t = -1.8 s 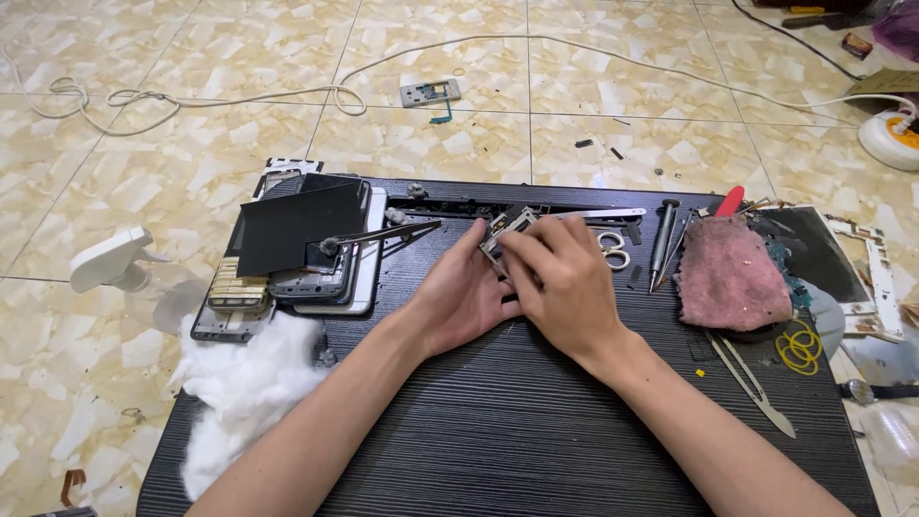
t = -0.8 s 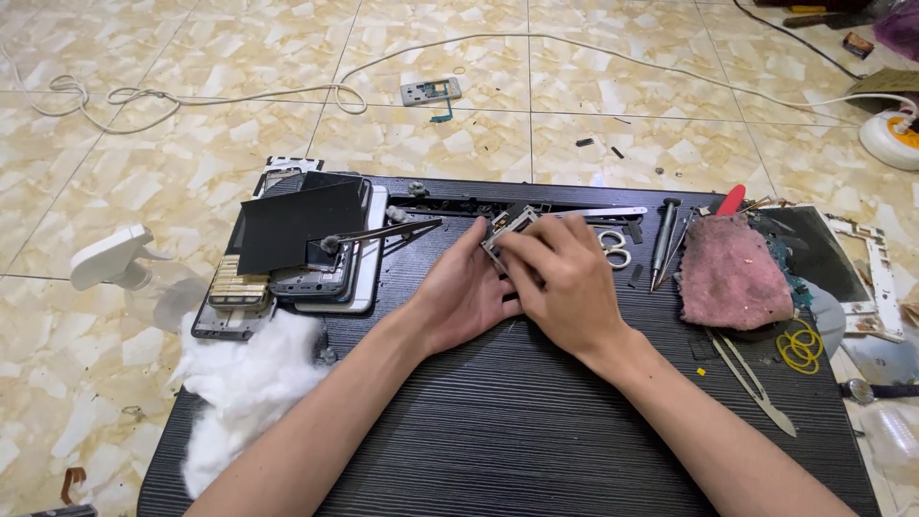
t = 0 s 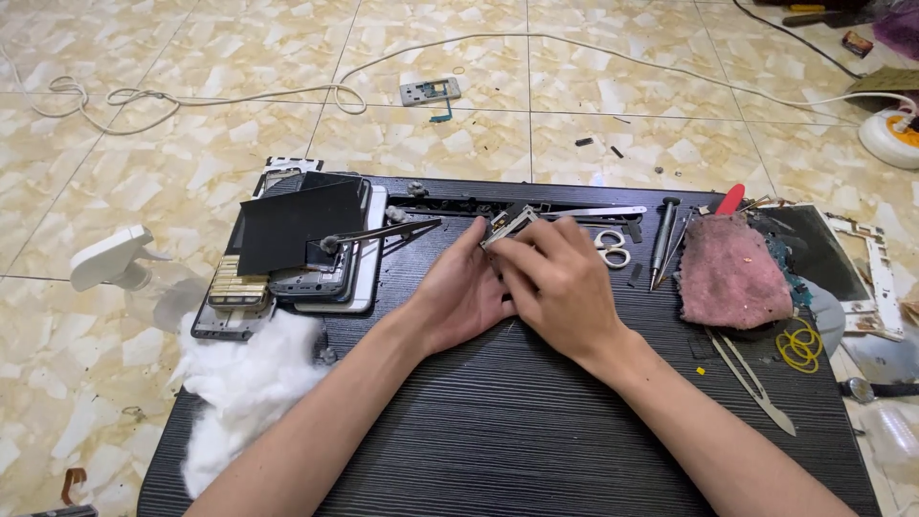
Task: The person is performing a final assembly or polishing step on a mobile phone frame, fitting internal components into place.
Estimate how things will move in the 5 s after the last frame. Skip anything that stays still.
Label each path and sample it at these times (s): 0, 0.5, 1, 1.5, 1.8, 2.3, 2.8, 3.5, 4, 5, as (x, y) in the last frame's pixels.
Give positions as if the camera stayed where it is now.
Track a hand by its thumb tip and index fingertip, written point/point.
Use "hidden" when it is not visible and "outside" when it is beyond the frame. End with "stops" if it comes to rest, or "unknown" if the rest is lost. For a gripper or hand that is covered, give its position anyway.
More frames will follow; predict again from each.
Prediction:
right hand: (501, 252)/(489, 248) (500, 255)/(489, 250) (500, 254)/(489, 249) (506, 248)/(498, 242) (507, 244)/(498, 240) (512, 240)/(505, 233) (503, 249)/(492, 244) (508, 243)/(499, 239) (499, 252)/(489, 246) (512, 242)/(502, 236)

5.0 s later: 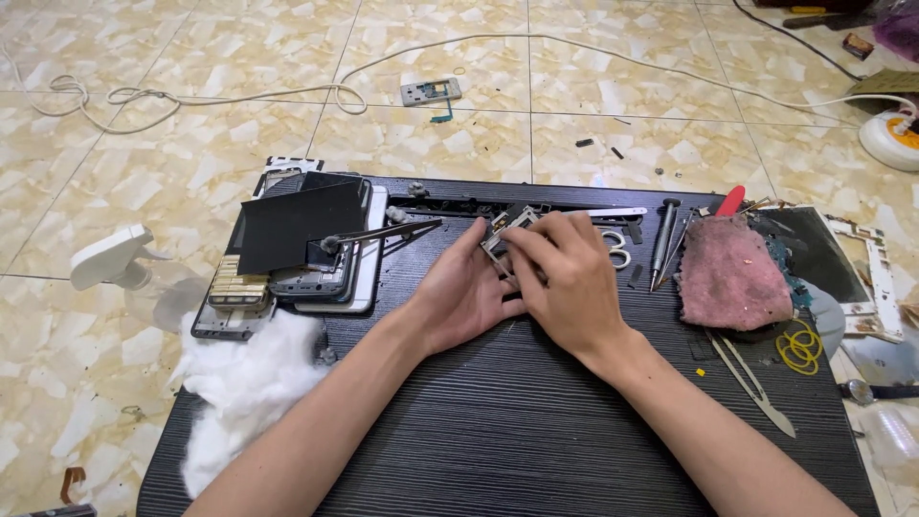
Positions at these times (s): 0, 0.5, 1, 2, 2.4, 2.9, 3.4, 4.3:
right hand: (512, 242)/(503, 236) (506, 246)/(496, 240) (498, 258)/(488, 251) (505, 247)/(499, 241) (503, 252)/(493, 246) stops

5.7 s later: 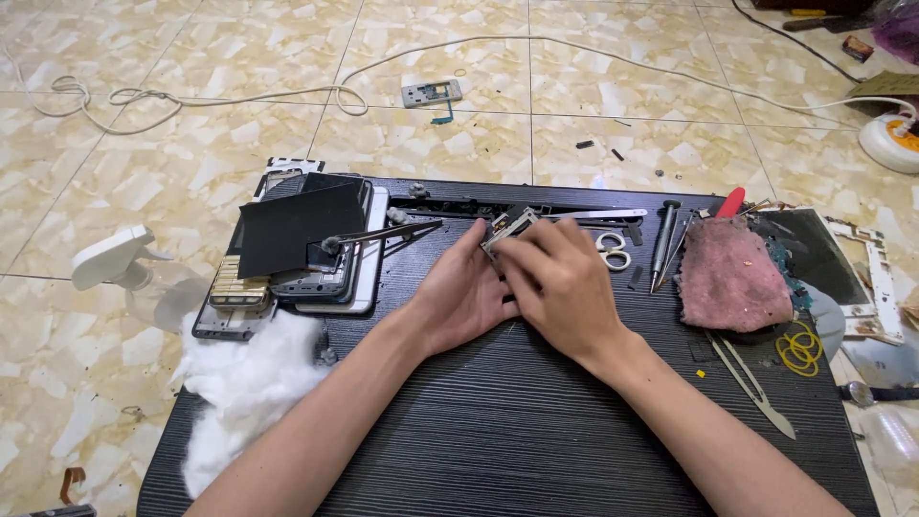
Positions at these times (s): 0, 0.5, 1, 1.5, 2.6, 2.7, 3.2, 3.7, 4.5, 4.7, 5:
right hand: (501, 252)/(494, 247) (497, 258)/(489, 254) (497, 257)/(488, 251) (499, 257)/(490, 250) (499, 254)/(491, 245) (518, 234)/(513, 225) (503, 245)/(499, 238) (503, 247)/(497, 239) (506, 246)/(500, 241) stops

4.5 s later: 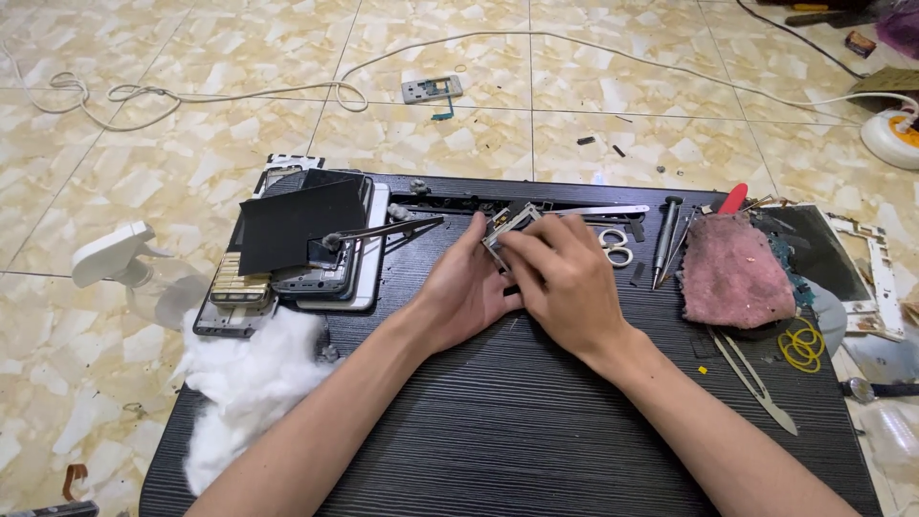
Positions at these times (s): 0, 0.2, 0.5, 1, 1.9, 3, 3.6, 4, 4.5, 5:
left hand: (477, 214)/(536, 228) (477, 211)/(537, 227) (478, 216)/(533, 232) (479, 213)/(537, 231) (480, 215)/(524, 216) (480, 215)/(529, 214) (481, 207)/(531, 207) (484, 210)/(537, 201) (484, 213)/(535, 203) (483, 223)/(527, 207)
right hand: (507, 244)/(500, 239) (508, 244)/(501, 239) (510, 242)/(504, 237) (505, 246)/(499, 240) (502, 248)/(499, 244) (505, 247)/(505, 244) (499, 250)/(494, 245) (491, 258)/(485, 252) (508, 249)/(503, 243) (501, 248)/(496, 242)

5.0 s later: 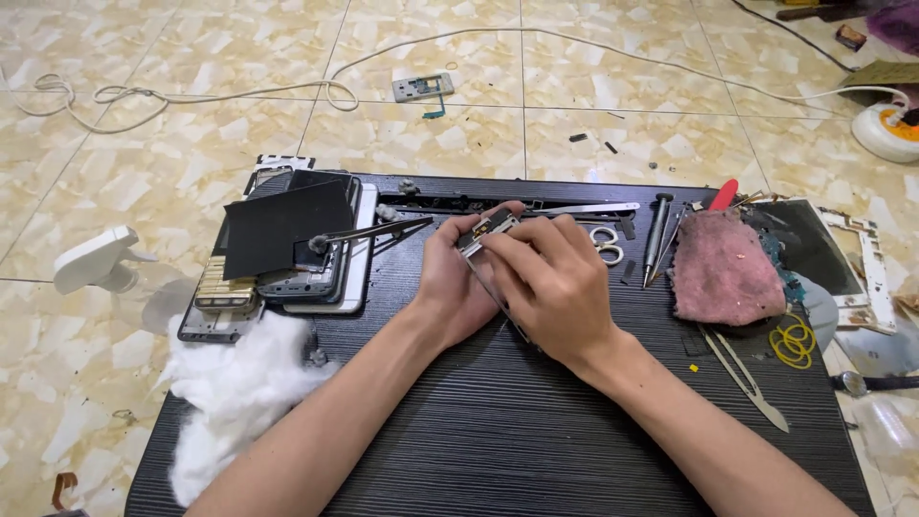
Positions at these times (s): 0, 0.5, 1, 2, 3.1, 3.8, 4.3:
right hand: (488, 246)/(482, 240) (471, 255)/(468, 252) (469, 260)/(462, 254) (482, 247)/(479, 240) (468, 259)/(466, 253) stops

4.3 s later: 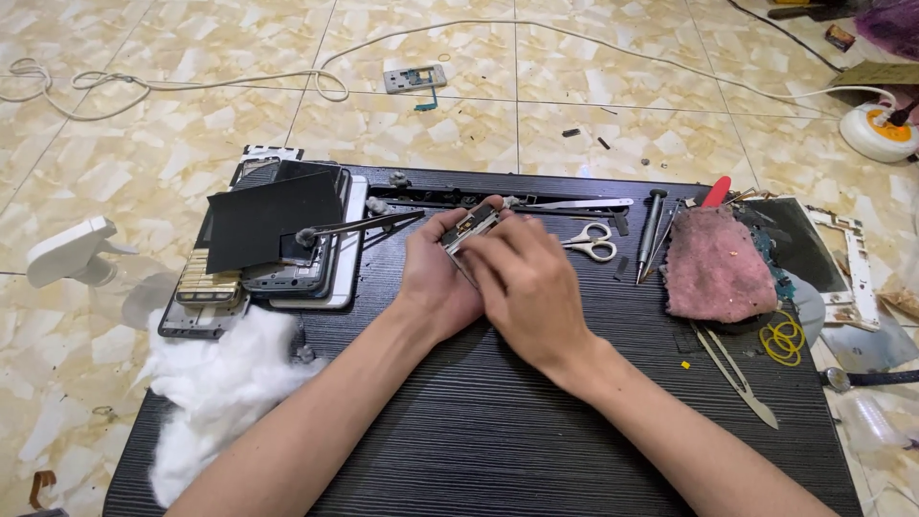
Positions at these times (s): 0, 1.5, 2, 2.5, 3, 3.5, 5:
right hand: (466, 251)/(460, 246) (471, 250)/(467, 243) (472, 253)/(467, 247) (462, 265)/(455, 258) (469, 260)/(462, 253) (481, 247)/(476, 239) (488, 233)/(486, 231)

